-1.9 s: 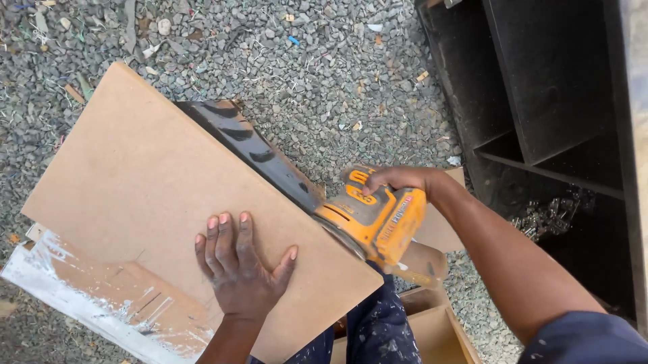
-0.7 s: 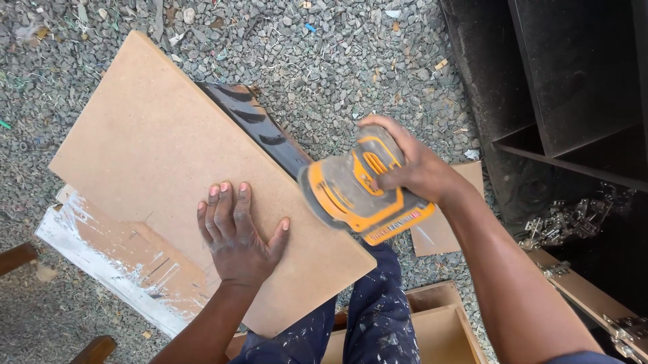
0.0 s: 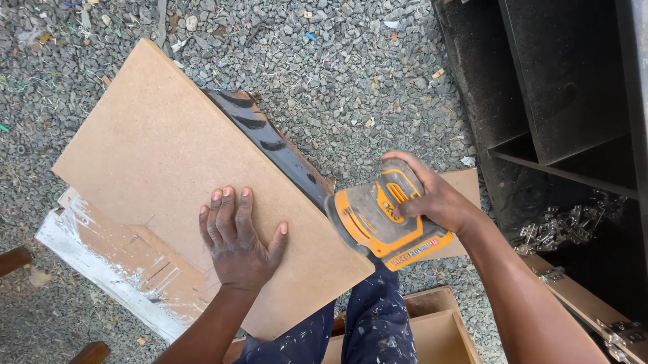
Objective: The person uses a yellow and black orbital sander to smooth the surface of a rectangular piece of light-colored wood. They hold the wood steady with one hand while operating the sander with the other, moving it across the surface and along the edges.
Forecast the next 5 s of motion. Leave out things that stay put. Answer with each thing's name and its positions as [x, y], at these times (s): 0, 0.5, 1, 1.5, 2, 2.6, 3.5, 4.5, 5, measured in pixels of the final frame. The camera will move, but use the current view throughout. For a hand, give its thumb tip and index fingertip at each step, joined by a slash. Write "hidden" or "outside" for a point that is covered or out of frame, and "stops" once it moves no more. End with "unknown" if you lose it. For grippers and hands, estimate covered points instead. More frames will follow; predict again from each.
yellow and black orbital sander: [383, 217] [395, 227] [405, 243] [354, 192] [409, 252] [403, 232] [384, 219] [413, 249] [437, 273]
right hand: [388, 228]/[380, 167] [399, 238]/[387, 177] [410, 251]/[395, 188] [370, 184]/[351, 131] [415, 238]/[401, 194] [388, 196]/[383, 213] [378, 220]/[374, 153] [411, 253]/[404, 191] [446, 270]/[431, 211]

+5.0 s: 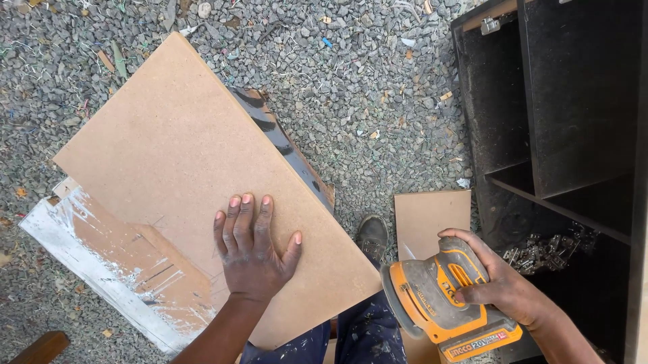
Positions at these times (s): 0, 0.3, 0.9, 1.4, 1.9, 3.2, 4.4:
yellow and black orbital sander: [443, 298] [421, 266] [326, 139] [405, 242] [291, 84] [378, 317] [193, 287]
light brown rectangular wood board: [215, 190] [219, 194] [221, 200] [217, 199] [215, 200] [205, 207] [237, 194]
left hand: [298, 231]/[266, 200] [297, 231]/[266, 199] [298, 229]/[269, 198] [299, 231]/[270, 197] [300, 235]/[268, 200] [255, 225]/[258, 211] [195, 250]/[204, 241]
right hand: [455, 298]/[440, 236] [433, 262]/[416, 205] [336, 126]/[325, 77] [412, 233]/[405, 184] [294, 81]/[294, 2] [362, 345]/[371, 298] [188, 310]/[198, 241]

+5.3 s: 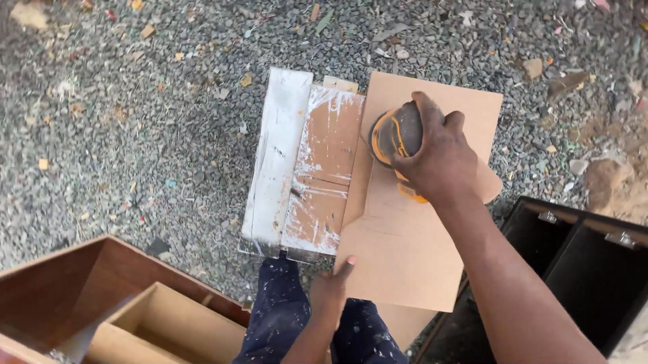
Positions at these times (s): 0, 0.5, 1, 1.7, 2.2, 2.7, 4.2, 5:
yellow and black orbital sander: [403, 145] [395, 183] [609, 348] [341, 317] [345, 325] [334, 316] [345, 300] [328, 319]
light brown rectangular wood board: [417, 194] [379, 191] [438, 206] [471, 208] [467, 217] [458, 216] [461, 243] [462, 213]
left hand: [353, 257]/[332, 284] [288, 231]/[281, 225] [340, 248]/[308, 233] [334, 249]/[337, 220] [320, 272]/[339, 242] [328, 272]/[338, 245] [322, 279]/[335, 253] [325, 252]/[332, 237]
right hand: [396, 156]/[416, 96] [384, 190]/[423, 130] outside [327, 356]/[410, 215] [310, 344]/[414, 236] [310, 346]/[412, 244] [321, 308]/[385, 165] outside/[393, 268]

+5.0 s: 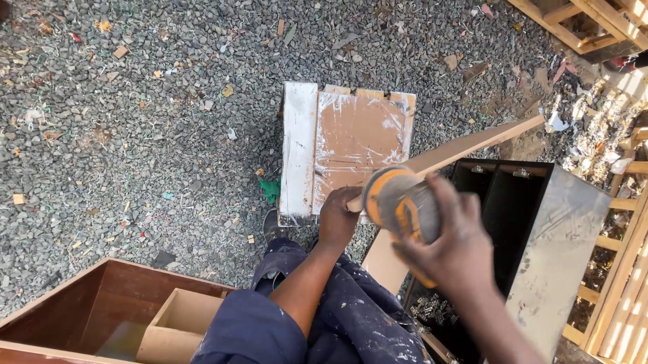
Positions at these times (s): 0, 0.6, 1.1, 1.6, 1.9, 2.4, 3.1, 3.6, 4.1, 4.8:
yellow and black orbital sander: [405, 209] [428, 211] [446, 190] [418, 200] [460, 187] [391, 207] [402, 205] [460, 191] [411, 215] [431, 198]
light brown rectangular wood board: [443, 159] [446, 155] [440, 162] [444, 160] [438, 164] [441, 165] [445, 167] [438, 168] [440, 168] [446, 172]
left hand: [362, 202]/[367, 191] [356, 200]/[360, 184] [357, 211]/[364, 192] [362, 213]/[364, 196] [353, 218]/[362, 193] [368, 210]/[370, 212] [368, 211]/[370, 205] [354, 220]/[363, 194] [364, 212]/[366, 200] [362, 221]/[367, 201]
right hand: [396, 244]/[432, 177] [426, 226]/[480, 177] [427, 183]/[484, 147] [406, 205]/[443, 160] [458, 200]/[492, 141] [386, 228]/[408, 169] [401, 233]/[423, 169] [462, 211]/[493, 148] [407, 243]/[435, 183] [419, 209]/[459, 165]

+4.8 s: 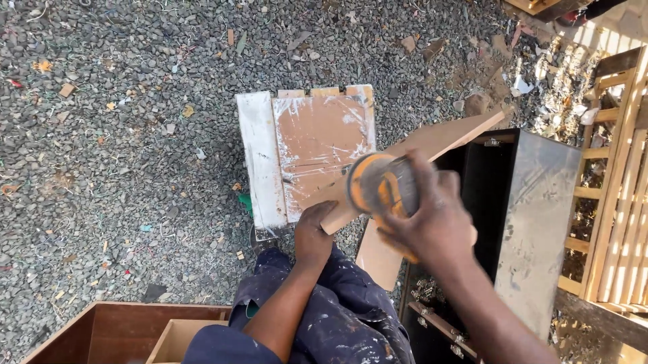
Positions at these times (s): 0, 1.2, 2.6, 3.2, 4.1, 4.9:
yellow and black orbital sander: [387, 192] [373, 173] [479, 155] [490, 157] [480, 161] [523, 157]
light brown rectangular wood board: [407, 160] [385, 164] [363, 180] [364, 176] [357, 175] [370, 170]
left hand: [335, 223]/[336, 202] [295, 198]/[301, 181] [370, 182]/[365, 189] [369, 177]/[366, 185] [371, 173]/[363, 178] [372, 171]/[363, 179]
right hand: [376, 206]/[409, 154] [371, 197]/[388, 126] [479, 166]/[511, 108] [490, 168]/[522, 112] [470, 181]/[514, 134] [522, 167]/[556, 113]

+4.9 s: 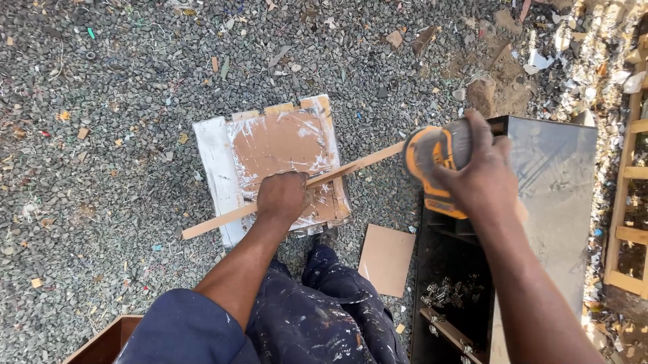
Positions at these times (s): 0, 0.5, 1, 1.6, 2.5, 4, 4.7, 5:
yellow and black orbital sander: [440, 162] [412, 157] [411, 159] [396, 177] [383, 198] [456, 168] [394, 195] [390, 195]
light brown rectangular wood board: [304, 186] [300, 198] [297, 199] [290, 201] [301, 201] [296, 200] [292, 204] [297, 200]
left hand: [303, 188]/[299, 196] [307, 200]/[306, 203] [309, 204]/[308, 203] [304, 203]/[308, 204] [310, 207]/[308, 203] [312, 206]/[307, 204] [312, 210]/[307, 204] [310, 206]/[307, 199]
right hand: [441, 173]/[468, 111] [413, 166]/[432, 103] [411, 169]/[428, 106] [396, 194]/[413, 129] [374, 224]/[400, 167] [454, 180]/[485, 120] [390, 218]/[414, 160] [383, 220]/[411, 162]

